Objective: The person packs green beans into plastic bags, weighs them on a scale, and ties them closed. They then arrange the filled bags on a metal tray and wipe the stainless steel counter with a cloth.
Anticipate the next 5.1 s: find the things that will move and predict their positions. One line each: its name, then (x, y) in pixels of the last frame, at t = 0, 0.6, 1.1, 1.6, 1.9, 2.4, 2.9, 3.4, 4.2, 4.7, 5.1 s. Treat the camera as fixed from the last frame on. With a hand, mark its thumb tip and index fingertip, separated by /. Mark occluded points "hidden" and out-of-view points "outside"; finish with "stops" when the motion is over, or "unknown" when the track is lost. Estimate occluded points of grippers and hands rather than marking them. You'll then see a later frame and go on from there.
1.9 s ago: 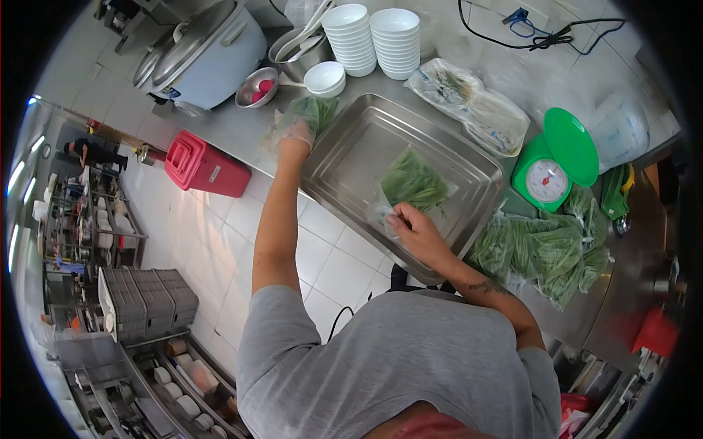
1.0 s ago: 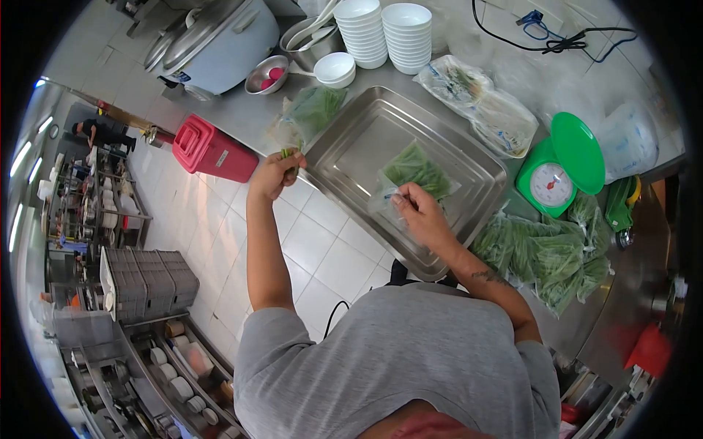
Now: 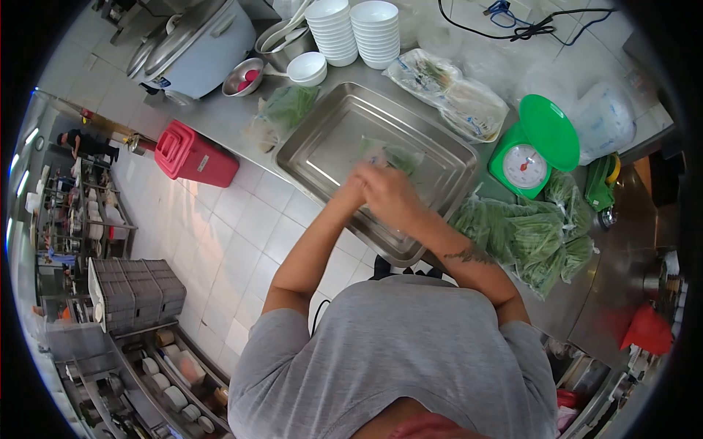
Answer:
fuller clear bag of green beans: (391, 160) (522, 128) (550, 143) (562, 143) (551, 131) (419, 135) (357, 188) stops
smaller clear bag of green beans: (287, 109) (287, 109) (287, 109) (287, 109) (287, 109) (283, 111) (291, 106) (279, 110) (331, 169) stops
left hand: (386, 182)/(389, 173) (495, 119)/(494, 110) (529, 125)/(531, 121) (451, 150)/(448, 148) (408, 163)/(406, 162) (259, 136)/(260, 136) (274, 99)/(282, 83) (272, 128)/(268, 124) (336, 183)/(331, 181) (337, 184)/(342, 179) (356, 171)/(360, 164)
right hand: (357, 183)/(357, 179) (540, 64)/(536, 68) (566, 112)/(565, 111) (580, 139)/(585, 125) (565, 123)/(569, 115) (445, 85)/(442, 86) (283, 121)/(297, 93) (272, 90)/(273, 92) (318, 163)/(319, 160) (326, 169)/(325, 164) (321, 172)/(319, 168)

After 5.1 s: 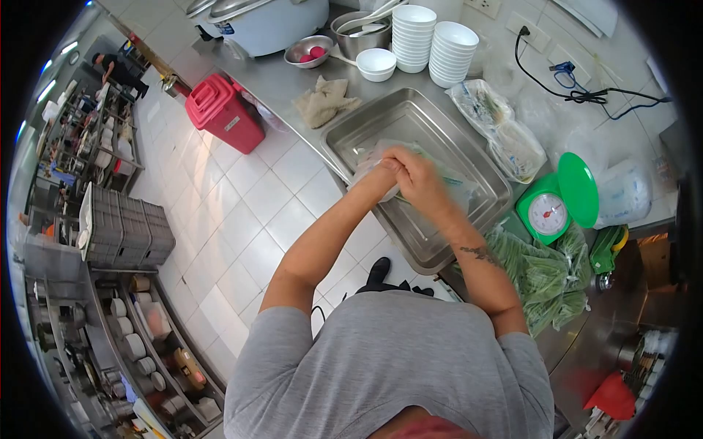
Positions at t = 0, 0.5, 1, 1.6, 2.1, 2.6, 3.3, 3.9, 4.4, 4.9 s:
fuller clear bag of green beans: (456, 192) (456, 192) (456, 192) (456, 192) (456, 192) (456, 192) (446, 183) (451, 215) (449, 200) (453, 204)
smaller clear bag of green beans: (379, 165) (386, 166) (380, 169) (376, 167) (381, 123) (385, 131) stops
few green beans: hidden hidden hidden hidden hidden (379, 196) (436, 208) hidden hidden hidden
left hand: (406, 172)/(410, 167) (382, 193)/(384, 179) (388, 182)/(390, 171) (397, 172)/(400, 171) (354, 144)/(348, 143) (387, 201)/(390, 208) (432, 218)/(441, 206) (428, 222)/(430, 212) (426, 211)/(433, 207) (385, 142)/(383, 141)
right hand: (389, 160)/(389, 156) (406, 158)/(408, 156) (391, 150)/(392, 149) (396, 165)/(396, 163) (406, 136)/(399, 126) (390, 197)/(386, 190) (469, 161)/(462, 151) (411, 235)/(409, 229) (455, 184)/(454, 175) (420, 220)/(418, 214)

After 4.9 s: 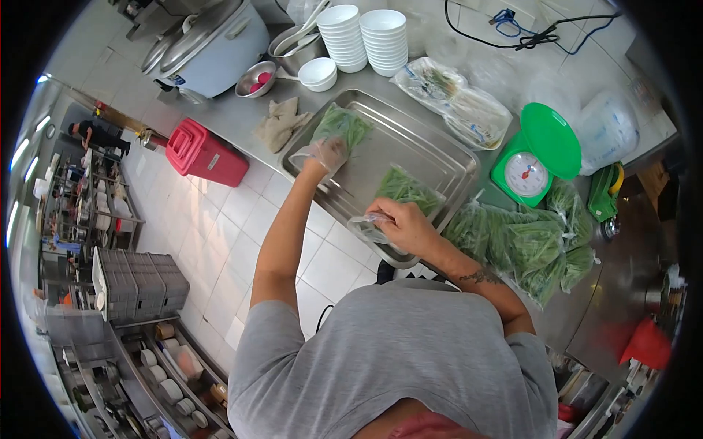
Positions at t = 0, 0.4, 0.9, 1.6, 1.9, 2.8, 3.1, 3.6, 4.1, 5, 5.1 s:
fuller clear bag of green beans: (404, 194) (403, 197) (404, 192) (402, 204) (399, 199) (422, 204) (421, 205) (406, 198) (404, 187) (413, 206) (417, 205)
left hand: (340, 148)/(340, 147) (345, 148)/(342, 147) (283, 193)/(280, 192) (387, 228)/(386, 221) (375, 222)/(375, 215) (411, 228)/(414, 170) (406, 230)/(414, 181) (413, 223)/(409, 178) (403, 218)/(400, 195) (400, 243)/(400, 177) (405, 241)/(406, 181)
right hand: (376, 218)/(372, 213) (382, 226)/(379, 221) (380, 216)/(380, 208) (368, 233)/(362, 225) (400, 162)/(399, 162) (431, 171)/(425, 182) (437, 173)/(428, 183) (404, 175)/(406, 182) (437, 137)/(407, 159) (424, 163)/(418, 167) (423, 162)/(420, 165)

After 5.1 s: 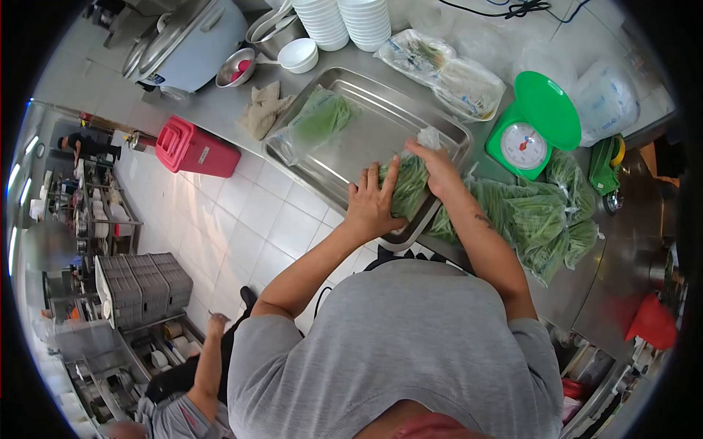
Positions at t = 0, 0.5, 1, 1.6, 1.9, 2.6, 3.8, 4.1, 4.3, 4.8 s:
fuller clear bag of green beans: (409, 182) (407, 162) (407, 165) (369, 151) (369, 153) (377, 160) (392, 179) (382, 179) (387, 187) (399, 189)
left hand: (398, 221)/(395, 158) (394, 200)/(385, 141) (409, 165)/(407, 147) (362, 132)/(363, 123) (366, 140)/(369, 133) (402, 195)/(412, 176) (361, 145)/(370, 136) (367, 142)/(368, 144) (372, 148)/(371, 148) (385, 160)/(386, 152)
right hand: (413, 137)/(410, 140) (429, 121)/(414, 126) (400, 154)/(389, 120) (367, 183)/(382, 134) (363, 185)/(376, 130) (398, 150)/(383, 159) (399, 157)/(386, 144) (390, 157)/(382, 148) (389, 162)/(386, 146) (397, 162)/(396, 150)

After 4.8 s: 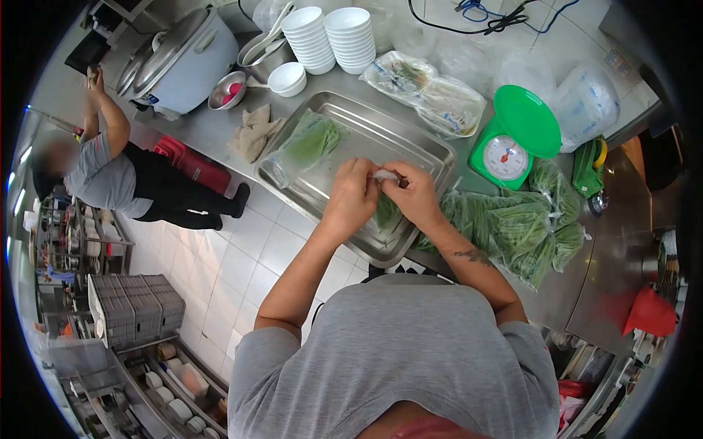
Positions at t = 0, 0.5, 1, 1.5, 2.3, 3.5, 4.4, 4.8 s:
fuller clear bag of green beans: (386, 206) (391, 192) (379, 213) (387, 200) (391, 170) (384, 175) (382, 184) (382, 190)
left hand: (372, 180)/(372, 172) (382, 185)/(380, 180) (375, 186)/(378, 183) (393, 215)/(385, 171) (379, 153)/(370, 156) (288, 177)/(261, 149) (392, 127)/(393, 132) (397, 129)/(399, 133)
right hand: (383, 181)/(382, 170) (391, 177)/(388, 172) (378, 193)/(372, 176) (393, 155)/(393, 165) (387, 181)/(396, 167) (427, 187)/(434, 162) (391, 142)/(389, 144) (389, 148)/(388, 150)

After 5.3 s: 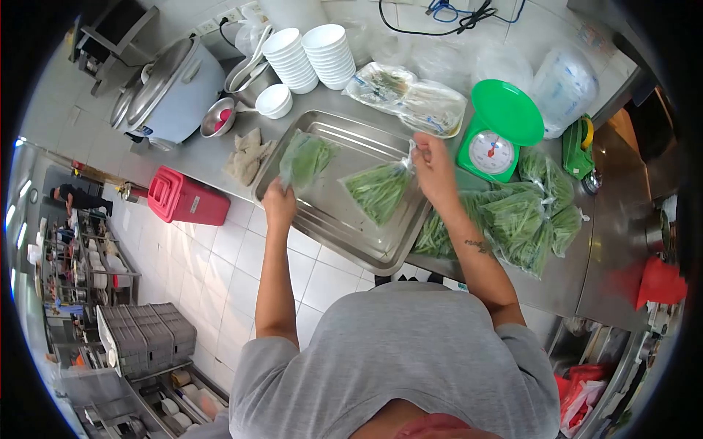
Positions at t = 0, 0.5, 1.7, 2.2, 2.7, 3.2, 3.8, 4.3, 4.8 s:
fuller clear bag of green beans: (380, 189) (358, 175) stops
smaller clear bag of green beans: (304, 160) (337, 187) (417, 204) (390, 168) (394, 209) (412, 191) (421, 190) (405, 189) (393, 214)
left hand: (286, 184)/(279, 176) (333, 131)/(332, 123) (415, 243)/(416, 201) (409, 192)/(399, 160) (408, 182)/(405, 168) (421, 174)/(412, 161) (401, 218)/(402, 211) (389, 184)/(396, 180) (393, 186)/(400, 188)
right hand: (413, 155)/(416, 136) (310, 188)/(313, 167) (445, 156)/(413, 172) (383, 228)/(380, 186) (390, 194)/(382, 185) (421, 198)/(409, 208) (409, 186)/(403, 197) (413, 195)/(407, 181) (407, 204)/(401, 193)

